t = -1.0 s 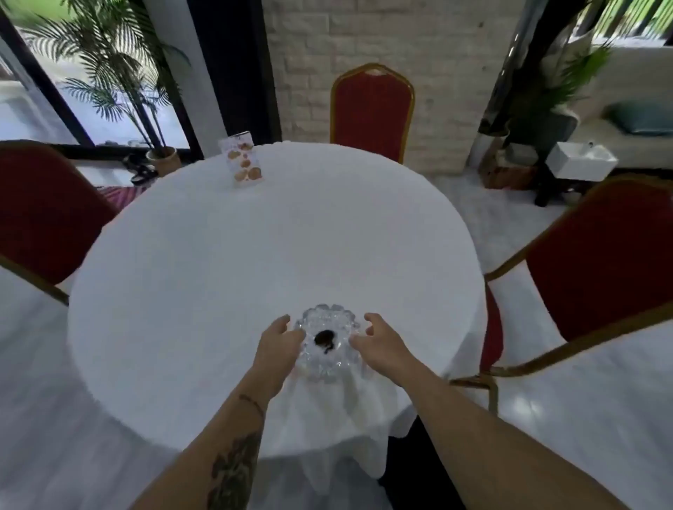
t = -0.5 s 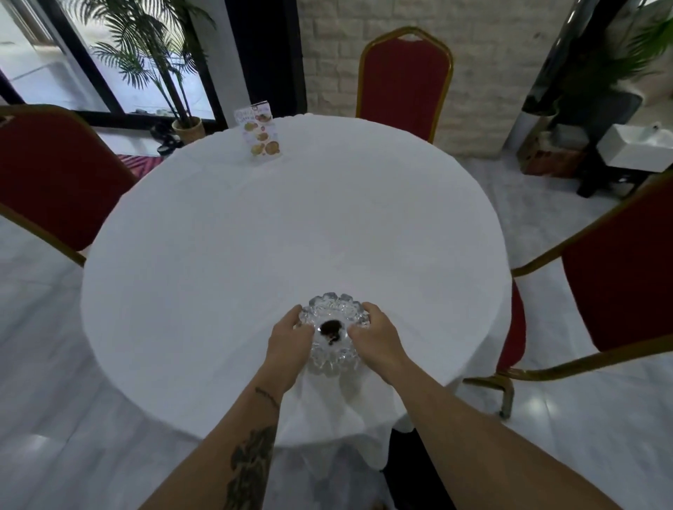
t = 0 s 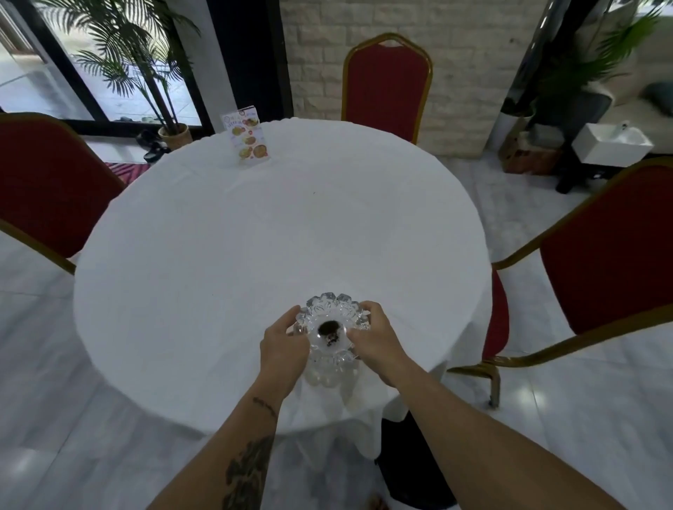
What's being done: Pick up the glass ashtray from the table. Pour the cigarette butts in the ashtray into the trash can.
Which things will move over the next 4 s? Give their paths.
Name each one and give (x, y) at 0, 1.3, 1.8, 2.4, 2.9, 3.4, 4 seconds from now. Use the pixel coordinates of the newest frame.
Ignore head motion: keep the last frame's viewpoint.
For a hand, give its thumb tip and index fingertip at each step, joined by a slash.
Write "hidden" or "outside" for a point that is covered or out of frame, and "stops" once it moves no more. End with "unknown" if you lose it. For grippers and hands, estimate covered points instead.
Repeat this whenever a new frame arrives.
clear glass ashtray: (330, 329) (470, 500) (446, 461) (447, 465) (449, 464) (444, 459) (441, 461)
left hand: (304, 340)/(304, 308) (428, 481)/(427, 457) (404, 454)/(399, 436) (391, 456)/(384, 421) (399, 459)/(391, 424) (402, 461)/(393, 427) (403, 464)/(394, 426)
right hand: (344, 331)/(353, 305) (491, 504)/(500, 469) (459, 469)/(467, 451) (457, 474)/(461, 462) (458, 472)/(464, 460) (457, 473)/(462, 452) (456, 472)/(457, 450)

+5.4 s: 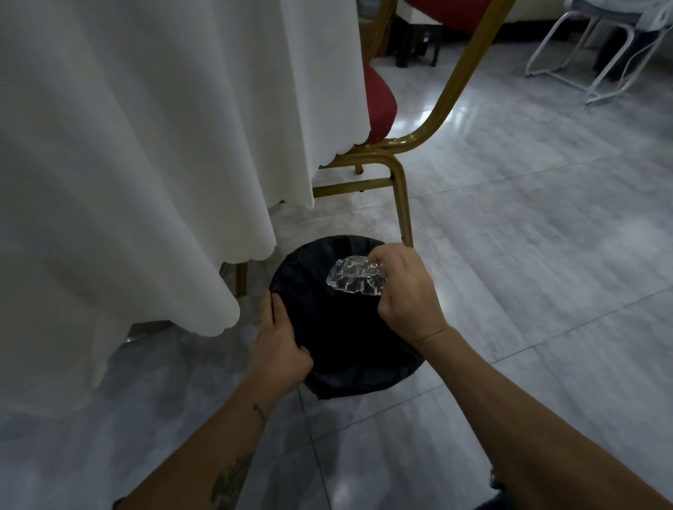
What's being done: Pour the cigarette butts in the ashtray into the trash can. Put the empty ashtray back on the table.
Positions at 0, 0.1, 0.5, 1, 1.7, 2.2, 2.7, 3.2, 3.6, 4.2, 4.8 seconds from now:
clear glass ashtray: (357, 276) (359, 273) (359, 257) (353, 277) (355, 267) (367, 289) (364, 301) (401, 195) hidden hidden hidden
left hand: (304, 345)/(274, 289) (304, 343)/(274, 288) (304, 343)/(274, 288) (301, 343)/(275, 288) (300, 340)/(275, 287) (298, 337)/(278, 290) (309, 297)/(308, 284) (310, 158)/(324, 136) unknown
right hand: (393, 277)/(375, 261) (395, 278)/(376, 259) (399, 263)/(382, 232) (383, 280)/(366, 257) (391, 264)/(368, 252) (390, 286)/(387, 271) (391, 306)/(379, 291) (434, 202)/(415, 178) unknown

